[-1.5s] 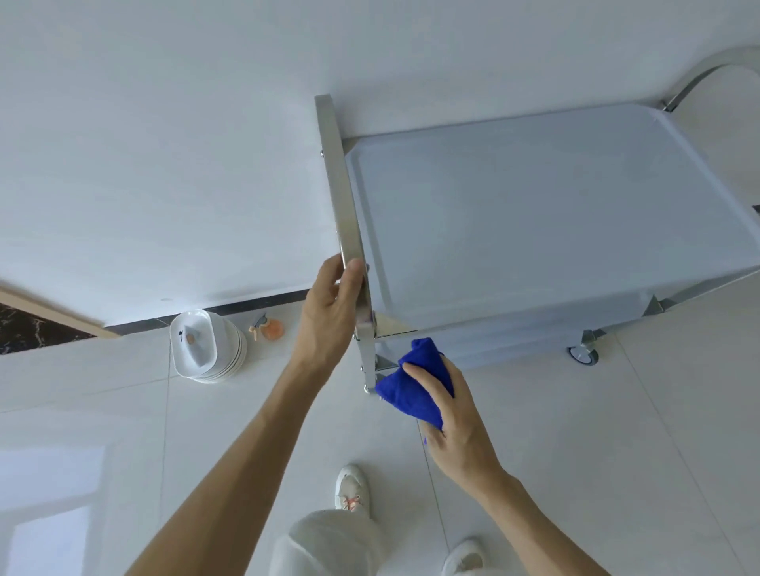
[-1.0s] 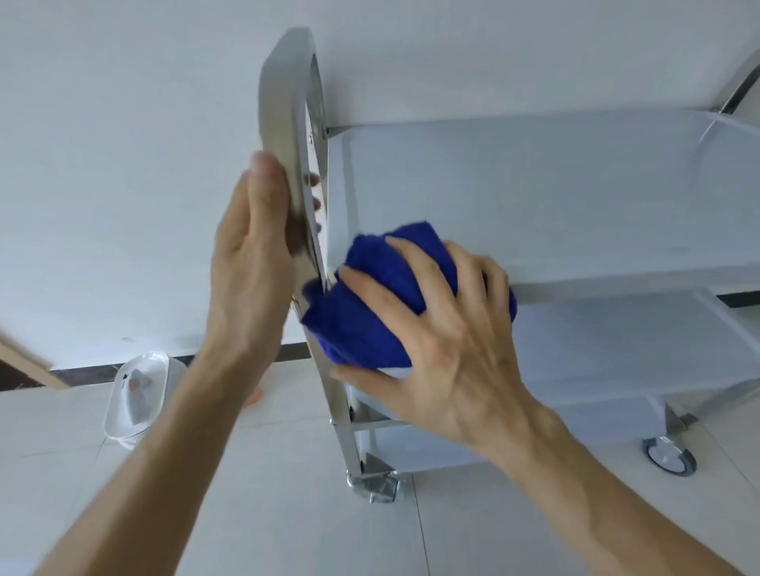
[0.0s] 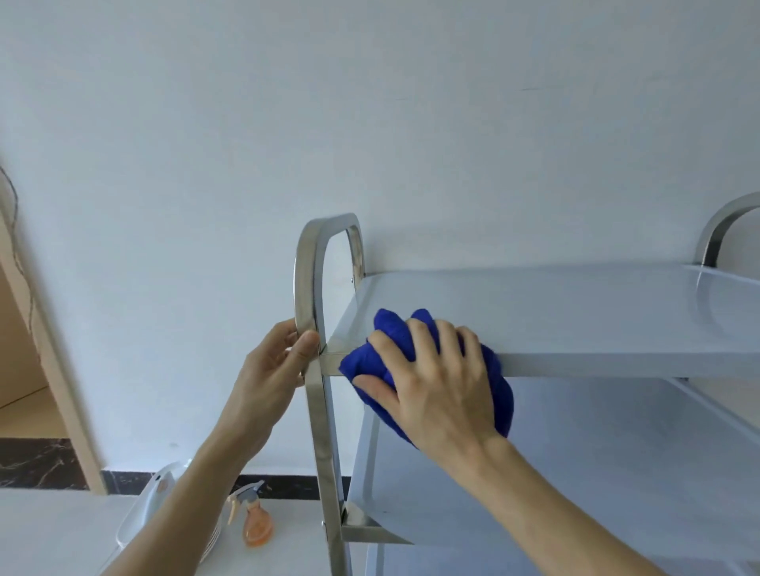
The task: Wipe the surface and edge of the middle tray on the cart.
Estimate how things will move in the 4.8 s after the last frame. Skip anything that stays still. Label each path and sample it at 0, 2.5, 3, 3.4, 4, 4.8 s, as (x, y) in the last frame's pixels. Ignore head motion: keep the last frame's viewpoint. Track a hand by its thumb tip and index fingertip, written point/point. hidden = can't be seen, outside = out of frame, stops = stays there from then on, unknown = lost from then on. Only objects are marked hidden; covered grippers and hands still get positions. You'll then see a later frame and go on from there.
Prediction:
blue cleaning cloth: (422, 371) (709, 383) (534, 379) (370, 427) (304, 427) (318, 497)
left hand: (317, 327)/(327, 331) (462, 327)/(475, 330) (429, 321)/(461, 315) (251, 375)/(272, 364) (241, 340)/(289, 334) (294, 371)/(288, 330)
right hand: (368, 360)/(391, 333) (705, 329)/(697, 337) (479, 364)/(507, 339) (349, 429)/(353, 401) (276, 397)/(312, 379) (284, 492)/(321, 440)

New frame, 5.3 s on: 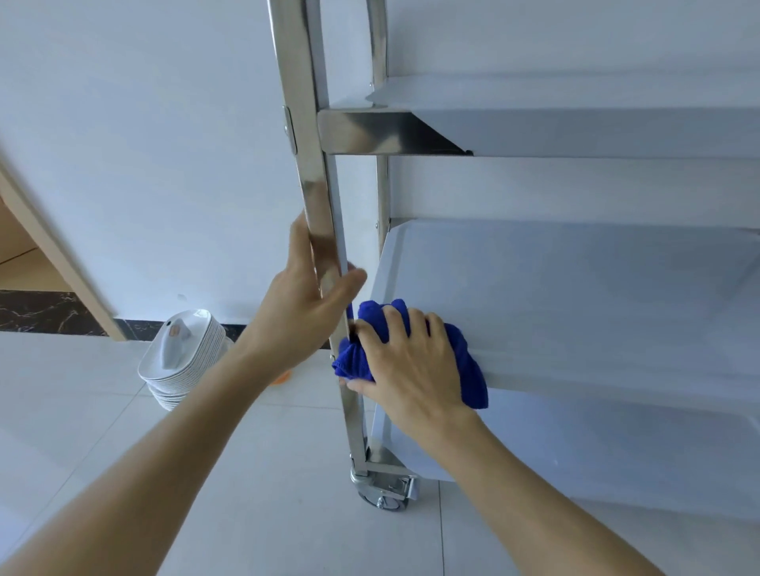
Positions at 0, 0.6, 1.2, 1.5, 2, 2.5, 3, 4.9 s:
blue cleaning cloth: (404, 350) (516, 360) (623, 364) (669, 366) (672, 369) (668, 374) (610, 367) outside
left hand: (358, 270)/(335, 230) (359, 284)/(339, 280) (372, 289)/(344, 284) (411, 345)/(384, 388) (550, 315)/(552, 307) (536, 326)/(525, 331) (530, 327)/(524, 326) (465, 319)/(477, 310)
right hand: (354, 386)/(370, 336) (471, 374)/(473, 334) (590, 382)/(579, 337) (630, 376)/(626, 342) (633, 376)/(630, 345) (625, 387)/(627, 350) (576, 383)/(563, 346) outside

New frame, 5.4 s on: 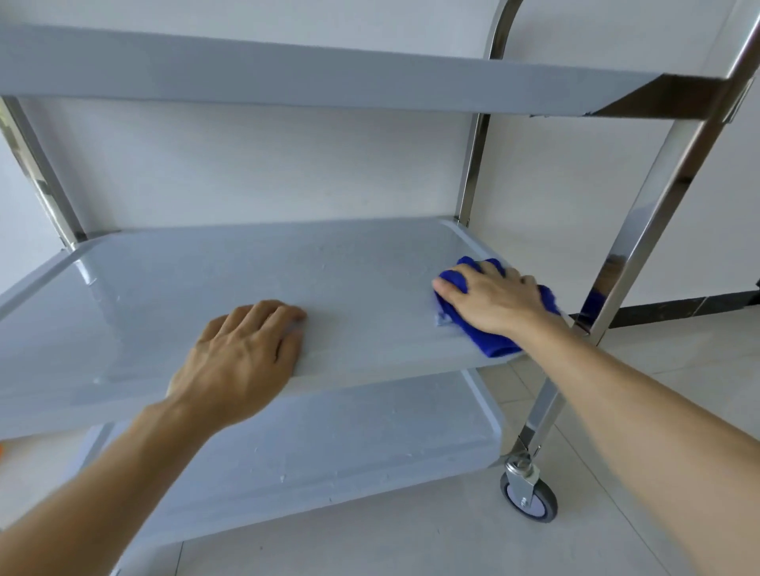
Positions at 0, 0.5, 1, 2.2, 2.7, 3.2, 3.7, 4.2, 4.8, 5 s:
blue cleaning cloth: (489, 309) (468, 338) (530, 329) (462, 290) (372, 264) (452, 240) (341, 293) (337, 324) (305, 331) (186, 343)
left hand: (292, 331)/(304, 313) (290, 334)/(304, 318) (283, 309)/(289, 286) (279, 323)/(282, 319) (284, 315)/(286, 308) (286, 314)/(289, 304) (240, 300)/(257, 289) (244, 281)/(258, 275) (339, 318)/(348, 286) (213, 329)/(225, 293)
right hand: (440, 279)/(450, 276) (429, 323)/(425, 306) (487, 301)/(488, 284) (420, 280)/(417, 250) (319, 259)/(332, 234) (403, 221)/(435, 224) (273, 283)/(286, 249) (401, 276)/(404, 260) (418, 309)/(400, 296) (381, 302)/(380, 289)

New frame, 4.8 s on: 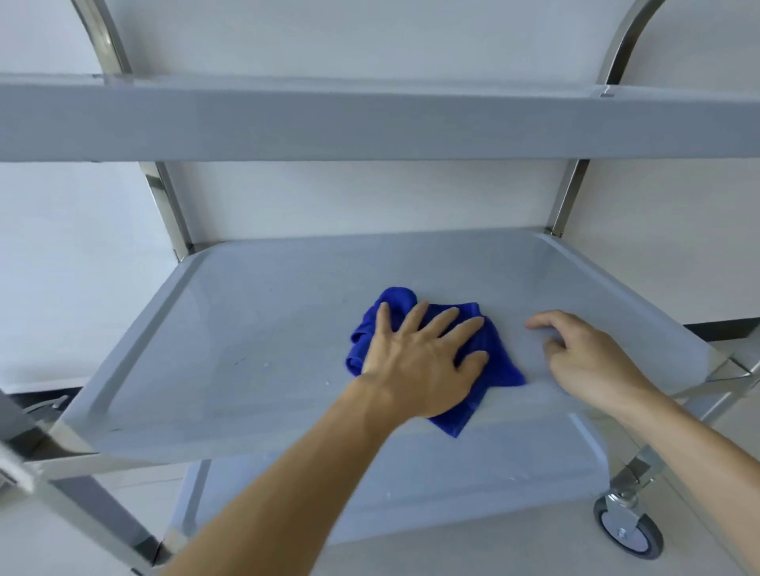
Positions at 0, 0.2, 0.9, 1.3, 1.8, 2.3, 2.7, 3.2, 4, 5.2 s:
blue cleaning cloth: (430, 356) (325, 369) (411, 358) (303, 287) (329, 287) (450, 271) (303, 262) (234, 286) (238, 344) (280, 436)
left hand: (481, 350)/(478, 313) (374, 363)/(358, 318) (460, 357)/(447, 316) (349, 273)/(330, 263) (363, 277)/(352, 261) (487, 267)/(476, 256) (339, 252)/(328, 244) (278, 273)/(263, 261) (286, 324)/(268, 300) (302, 468)/(300, 402)
right hand: (552, 339)/(525, 322) (512, 330)/(503, 313) (487, 328)/(484, 302) (483, 329)/(482, 301) (490, 327)/(481, 300) (495, 326)/(483, 295) (494, 326)/(482, 296) (487, 321)/(483, 297) (484, 330)/(491, 306) (480, 317)/(475, 305)

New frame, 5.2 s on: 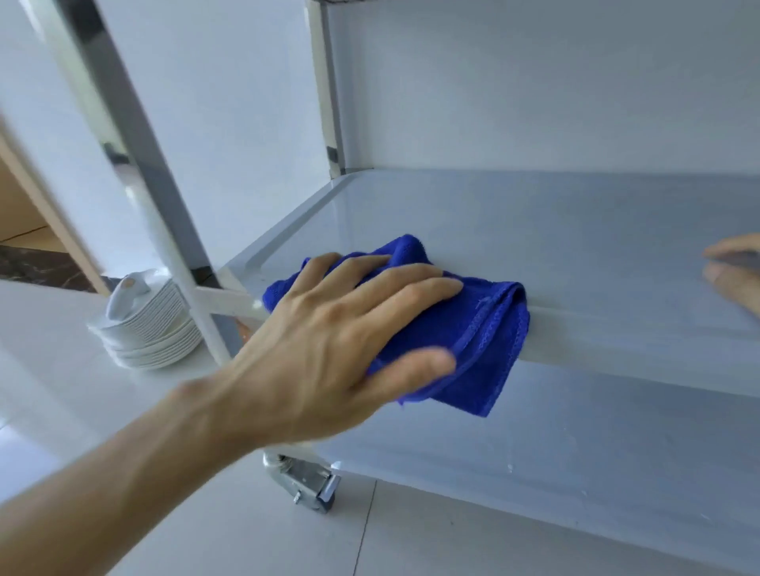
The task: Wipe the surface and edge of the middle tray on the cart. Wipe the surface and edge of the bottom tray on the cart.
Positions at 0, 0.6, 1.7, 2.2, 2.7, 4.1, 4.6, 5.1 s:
blue cleaning cloth: (422, 323) (380, 345) hidden hidden (248, 470) (309, 406) (306, 413) (443, 472)
left hand: (453, 344)/(454, 285) (340, 165)/(361, 186) unknown
right hand: (713, 263)/(700, 254) (306, 333)/(339, 266) unknown

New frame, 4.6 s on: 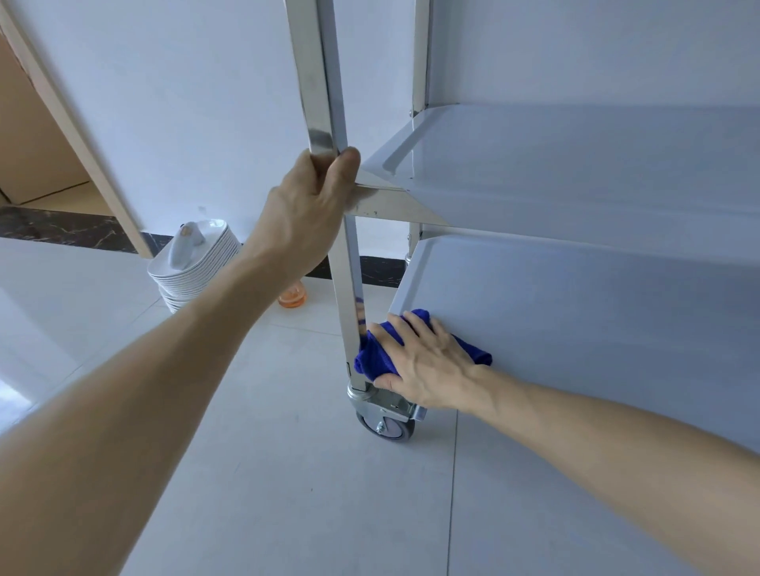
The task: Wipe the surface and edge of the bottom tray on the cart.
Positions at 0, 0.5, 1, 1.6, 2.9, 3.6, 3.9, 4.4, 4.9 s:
blue cleaning cloth: (410, 346) (565, 393) (433, 372) (532, 379) (620, 396) (716, 428) outside (754, 401) outside
left hand: (351, 150)/(353, 176) (371, 153)/(369, 178) (387, 318)/(341, 363) (482, 338)/(481, 331) (549, 371)/(554, 350) (646, 376)/(637, 338) (671, 385)/(656, 350) (678, 406)/(665, 362) (712, 411)/(672, 364)
right hand: (377, 380)/(378, 327) (562, 429)/(531, 374) (439, 407)/(404, 353) (503, 411)/(506, 356) (609, 414)/(583, 382) (708, 448)/(698, 384) outside/(748, 393) (733, 396)/(723, 350) outside

